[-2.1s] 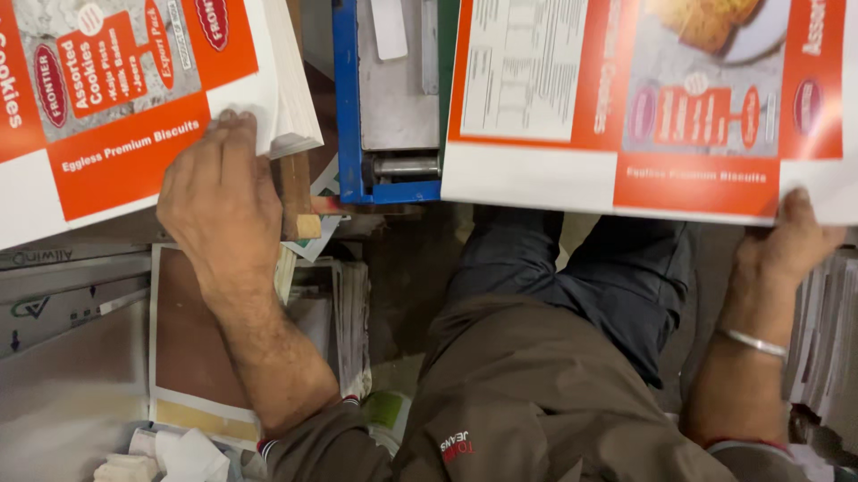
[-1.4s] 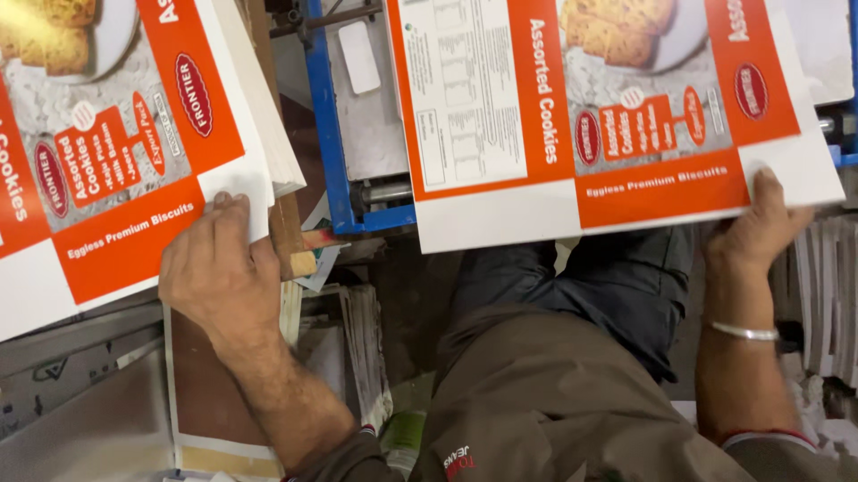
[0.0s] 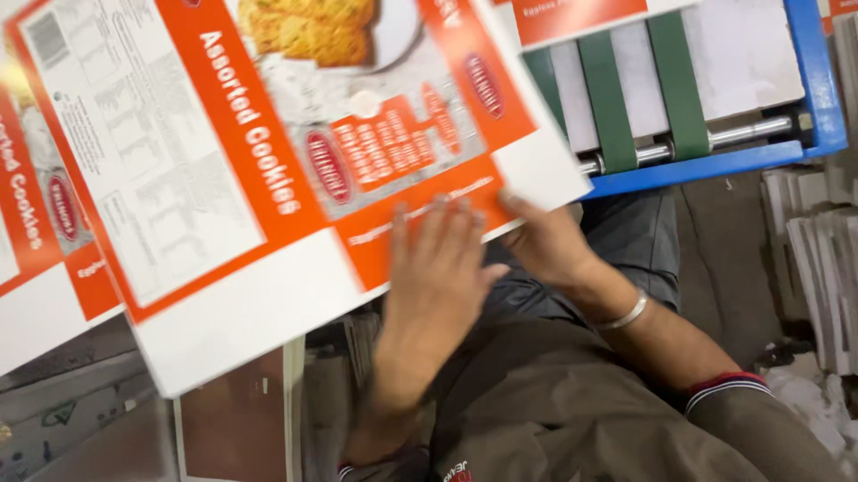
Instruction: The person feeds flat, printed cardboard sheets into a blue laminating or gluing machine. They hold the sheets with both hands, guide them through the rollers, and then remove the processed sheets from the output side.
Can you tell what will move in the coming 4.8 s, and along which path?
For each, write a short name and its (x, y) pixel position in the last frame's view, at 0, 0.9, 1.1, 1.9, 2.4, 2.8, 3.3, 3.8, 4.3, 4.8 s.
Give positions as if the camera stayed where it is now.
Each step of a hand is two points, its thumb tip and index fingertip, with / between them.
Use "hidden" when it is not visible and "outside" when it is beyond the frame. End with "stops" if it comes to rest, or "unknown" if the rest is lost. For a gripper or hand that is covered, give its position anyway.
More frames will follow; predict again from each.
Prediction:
orange and white printed cookie box sheet: (275, 134) (555, 132) (553, 99) (497, 46) (497, 46) hidden hidden hidden hidden hidden
orange and white printed cookie box sheet: (40, 241) (40, 241) (40, 241) (98, 182) (63, 197) (281, 171) (561, 89) (547, 73) (520, 35) (520, 35)
orange and white printed cookie box sheet: hidden hidden hidden hidden (99, 183) (99, 183) (99, 183) (99, 183) (100, 178) (180, 173)
left hand: (488, 269)/(465, 213) (238, 251)/(233, 222) (243, 254)/(237, 229) (221, 265)/(200, 222) (215, 238)/(191, 198) (479, 272)/(450, 211) (244, 231)/(229, 208) (258, 252)/(245, 225) (261, 265)/(237, 227) (364, 222)/(346, 193)
right hand: (514, 197)/(502, 170) (725, 218)/(745, 191) (720, 177)/(736, 151) (657, 162)/(643, 153) (540, 191)/(520, 173) (563, 161)/(558, 129) (738, 178)/(763, 148) (719, 125)/(736, 98) (668, 127)/(659, 120) (521, 214)/(491, 186)

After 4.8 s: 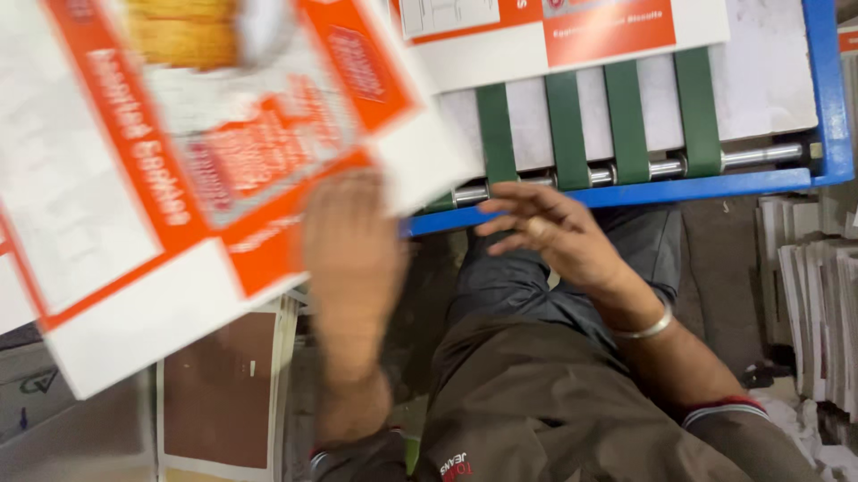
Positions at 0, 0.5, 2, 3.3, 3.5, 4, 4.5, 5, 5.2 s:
orange and white printed cookie box sheet: (201, 141) (471, 102) (562, 54) hidden hidden hidden hidden hidden hidden
orange and white printed cookie box sheet: hidden (111, 137) (122, 140) (606, 76) (597, 108) (592, 81) (563, 65) (563, 65) hidden
orange and white printed cookie box sheet: hidden hidden hidden (126, 152) (126, 152) (139, 148) (103, 117) (299, 131) (401, 109)
left hand: (381, 210)/(368, 180) (371, 244)/(332, 192) (269, 231)/(243, 198) (265, 189)/(259, 174) (274, 208)/(264, 189) (270, 214)/(252, 196) (155, 221)/(138, 188) (500, 248)/(475, 184) (408, 238)/(366, 185)
right hand: (538, 219)/(510, 188) (694, 144)/(705, 116) (681, 151)/(673, 143) (764, 170)/(787, 134) (756, 203)/(777, 170) (735, 119)/(744, 100) (651, 146)/(643, 136) (541, 178)/(530, 145) (642, 144)/(651, 110)

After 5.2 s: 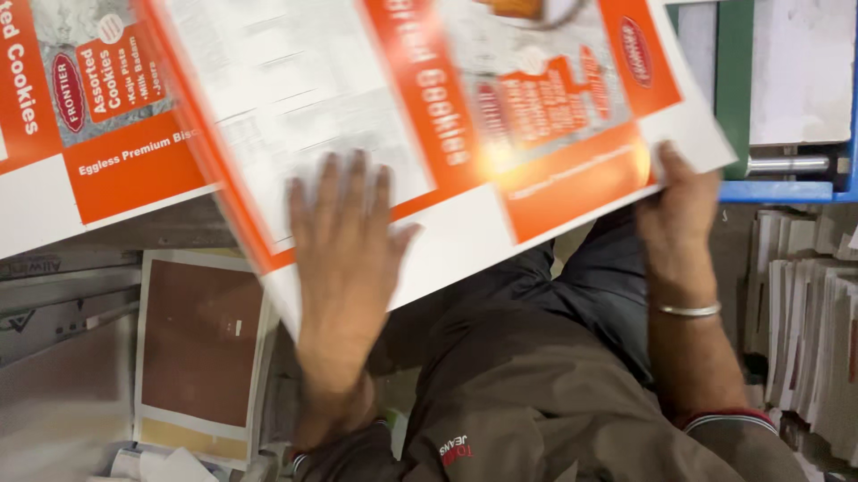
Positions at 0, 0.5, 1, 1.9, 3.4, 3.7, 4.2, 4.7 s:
orange and white printed cookie box sheet: (422, 87) (628, 87) (620, 80) (609, 42) hidden hidden hidden hidden
orange and white printed cookie box sheet: (87, 100) (87, 100) (146, 100) (232, 164) (620, 88) (620, 68) (593, 35) (593, 35)
orange and white printed cookie box sheet: hidden hidden hidden hidden (146, 125) (158, 119) (160, 109) (445, 53)
left hand: (418, 225)/(380, 166) (274, 165)/(264, 140) (272, 173)/(254, 147) (432, 172)/(418, 111) (334, 197)/(298, 165) (342, 217)/(303, 169) (315, 187)/(309, 151) (441, 225)/(429, 176)
right hand: (664, 147)/(676, 113) (774, 204)/(800, 172) (769, 192)/(797, 159) (588, 187)/(560, 159) (760, 198)/(784, 168) (742, 141)/(750, 123) (608, 180)/(587, 158) (699, 143)/(700, 121)

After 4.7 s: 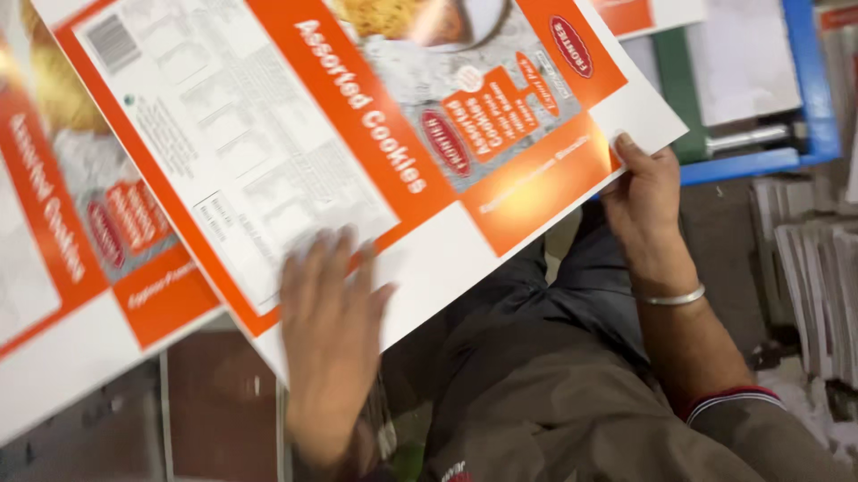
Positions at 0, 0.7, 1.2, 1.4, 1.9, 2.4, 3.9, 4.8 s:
orange and white printed cookie box sheet: (362, 120) (535, 115) (548, 103) (539, 89) (505, 66) (505, 66) hidden hidden
orange and white printed cookie box sheet: (74, 241) (74, 241) (80, 254) (81, 257) (44, 273) (241, 203) (537, 83) (489, 49)
orange and white printed cookie box sheet: hidden hidden hidden hidden (244, 258) (244, 258) (91, 257) (34, 236)
left hand: (390, 287)/(365, 247) (251, 333)/(215, 292) (246, 311)/(226, 289) (253, 312)/(229, 288) (177, 355)/(155, 314) (466, 283)/(436, 228) (276, 307)/(248, 271) (189, 296)/(163, 266)
right hand: (620, 137)/(615, 116) (696, 182)/(708, 158) (709, 163)/(714, 132) (689, 119)/(690, 94) (633, 130)/(621, 123) (491, 202)/(471, 177) (668, 117)/(670, 97) (552, 150)/(526, 134)

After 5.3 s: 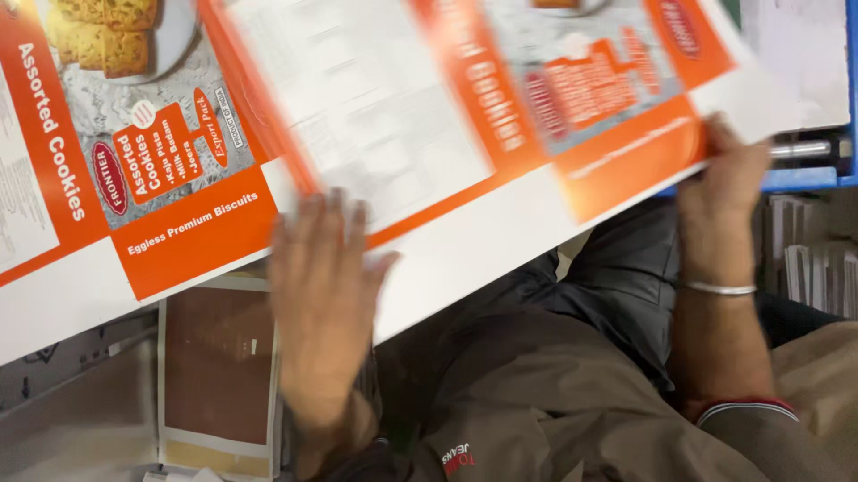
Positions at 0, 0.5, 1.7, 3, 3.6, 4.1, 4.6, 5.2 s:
orange and white printed cookie box sheet: (483, 100) (622, 91) (588, 46) hidden hidden hidden hidden hidden
orange and white printed cookie box sheet: (121, 147) (141, 164) (135, 135) (612, 118) (606, 79) (573, 55) (573, 55) hidden
orange and white printed cookie box sheet: hidden hidden hidden (146, 157) (144, 145) (126, 145) (363, 122) (615, 67)
left hand: (402, 256)/(365, 202) (298, 230)/(284, 204) (274, 231)/(266, 205) (294, 220)/(280, 199) (304, 247)/(284, 202) (218, 237)/(198, 204) (497, 263)/(476, 205) (299, 226)/(282, 188)
right hand: (713, 114)/(732, 77) (782, 197)/(801, 169) (642, 162)/(623, 142) (766, 219)/(787, 189) (728, 139)/(723, 131) (655, 162)/(642, 148) (587, 166)/(580, 134) (773, 156)/(791, 128)

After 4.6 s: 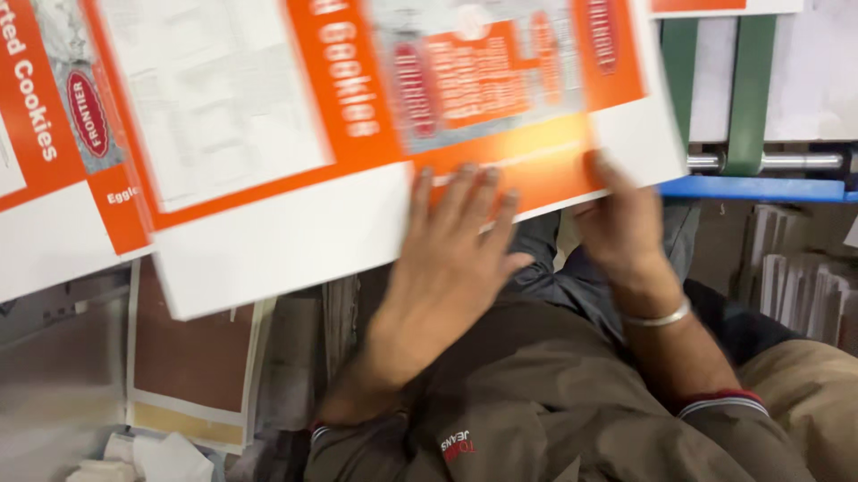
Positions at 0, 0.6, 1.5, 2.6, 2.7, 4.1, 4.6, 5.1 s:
orange and white printed cookie box sheet: (382, 94) (619, 60) (643, 50) (655, 24) (667, 27) (634, 22) (561, 26) (561, 26)
orange and white printed cookie box sheet: (54, 141) (54, 141) (54, 141) (54, 141) (54, 141) (54, 141) (54, 141) (98, 187)
left hand: (511, 252)/(496, 190) (307, 198)/(293, 156) (311, 212)/(299, 170) (577, 217)/(578, 197) (576, 210)/(575, 191) (565, 227)/(568, 217) (365, 261)/(322, 223) (253, 226)/(242, 206)
right hand: (605, 162)/(600, 129) (779, 170)/(799, 143) (742, 121)/(744, 108) (776, 157)/(804, 128) (779, 172)/(809, 144) (772, 98)/(776, 89) (745, 141)/(729, 132) (686, 142)/(673, 130)

